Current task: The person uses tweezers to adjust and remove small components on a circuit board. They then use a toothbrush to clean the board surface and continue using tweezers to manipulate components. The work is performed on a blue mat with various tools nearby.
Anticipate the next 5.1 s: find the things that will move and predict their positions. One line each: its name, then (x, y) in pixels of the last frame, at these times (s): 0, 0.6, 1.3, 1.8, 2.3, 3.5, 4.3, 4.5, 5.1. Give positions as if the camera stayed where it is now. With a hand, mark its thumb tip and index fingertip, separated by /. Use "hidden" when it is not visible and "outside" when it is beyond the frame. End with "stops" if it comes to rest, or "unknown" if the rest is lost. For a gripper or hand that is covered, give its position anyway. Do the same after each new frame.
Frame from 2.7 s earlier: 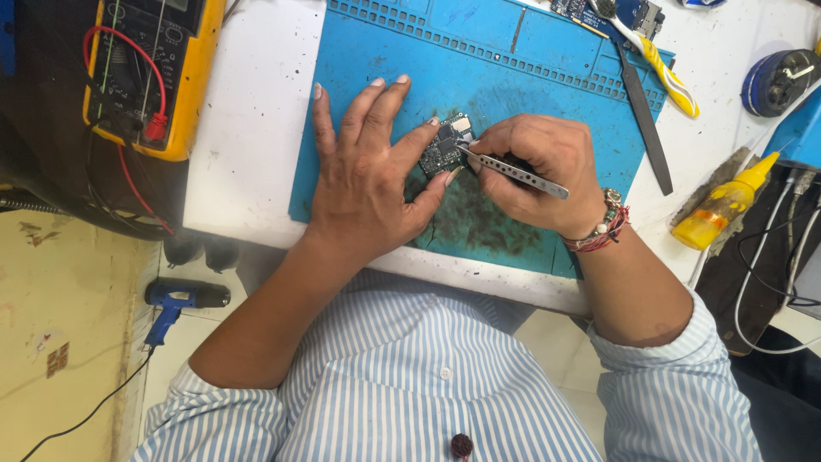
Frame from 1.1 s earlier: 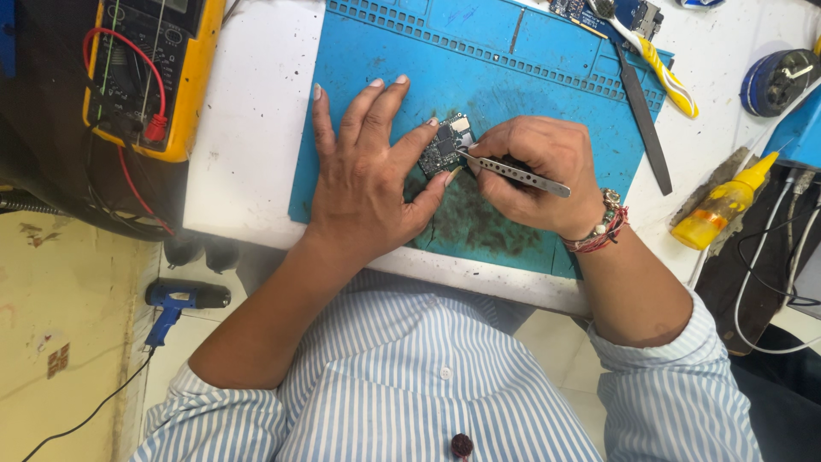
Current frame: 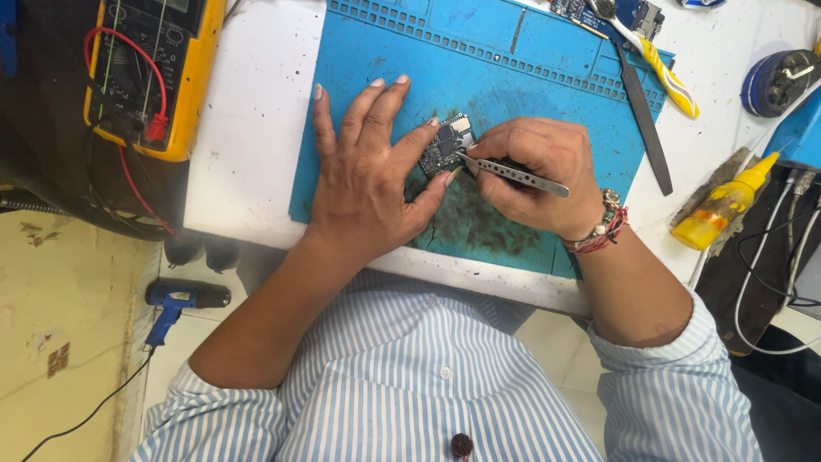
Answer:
metal tweezers with perforated handle: (514, 175) (514, 174) (519, 168) (550, 144) (522, 165) (510, 172) stops
left hand: (447, 179)/(431, 127) (446, 180)/(431, 127) (449, 179)/(430, 126) (426, 201)/(466, 116) (457, 188)/(440, 105) (455, 186)/(432, 127) unknown
right hand: (482, 172)/(479, 153) (482, 171)/(479, 152) (488, 161)/(487, 145) (513, 126)/(519, 121) (489, 160)/(487, 147) (479, 169)/(475, 149) stops

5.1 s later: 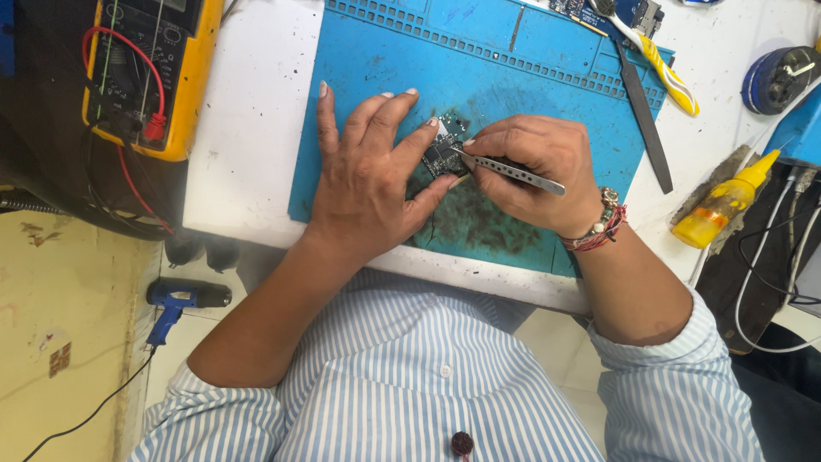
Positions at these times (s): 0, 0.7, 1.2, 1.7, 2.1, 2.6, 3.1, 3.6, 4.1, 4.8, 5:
metal tweezers with perforated handle: (509, 171) (510, 170) (510, 168) (509, 167) (507, 170) (506, 170) (504, 170) (504, 179) (501, 183) stops

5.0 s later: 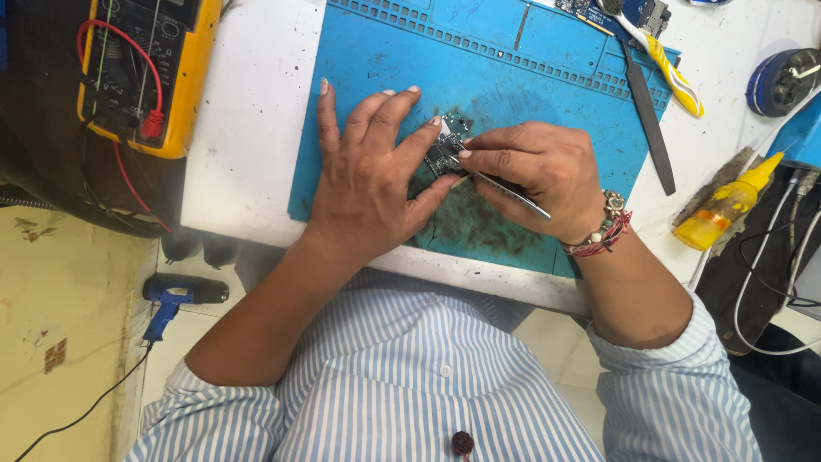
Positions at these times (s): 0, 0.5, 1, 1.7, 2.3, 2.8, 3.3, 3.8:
metal tweezers with perforated handle: (502, 187) (501, 187) (499, 186) (498, 190) (535, 159) (501, 201) (535, 178) (546, 162)
left hand: (453, 184)/(433, 123) (453, 184)/(433, 123) (452, 185)/(432, 125) (454, 185)/(434, 126) (455, 185)/(432, 124) (440, 179)/(439, 167) (300, 190)/(299, 160) outside/(30, 126)
right hand: (477, 178)/(466, 156) (477, 178)/(465, 156) (477, 177)/(462, 156) (474, 177)/(460, 156) (499, 148)/(499, 130) (463, 196)/(464, 176) (496, 148)/(489, 134) (511, 140)/(509, 111)

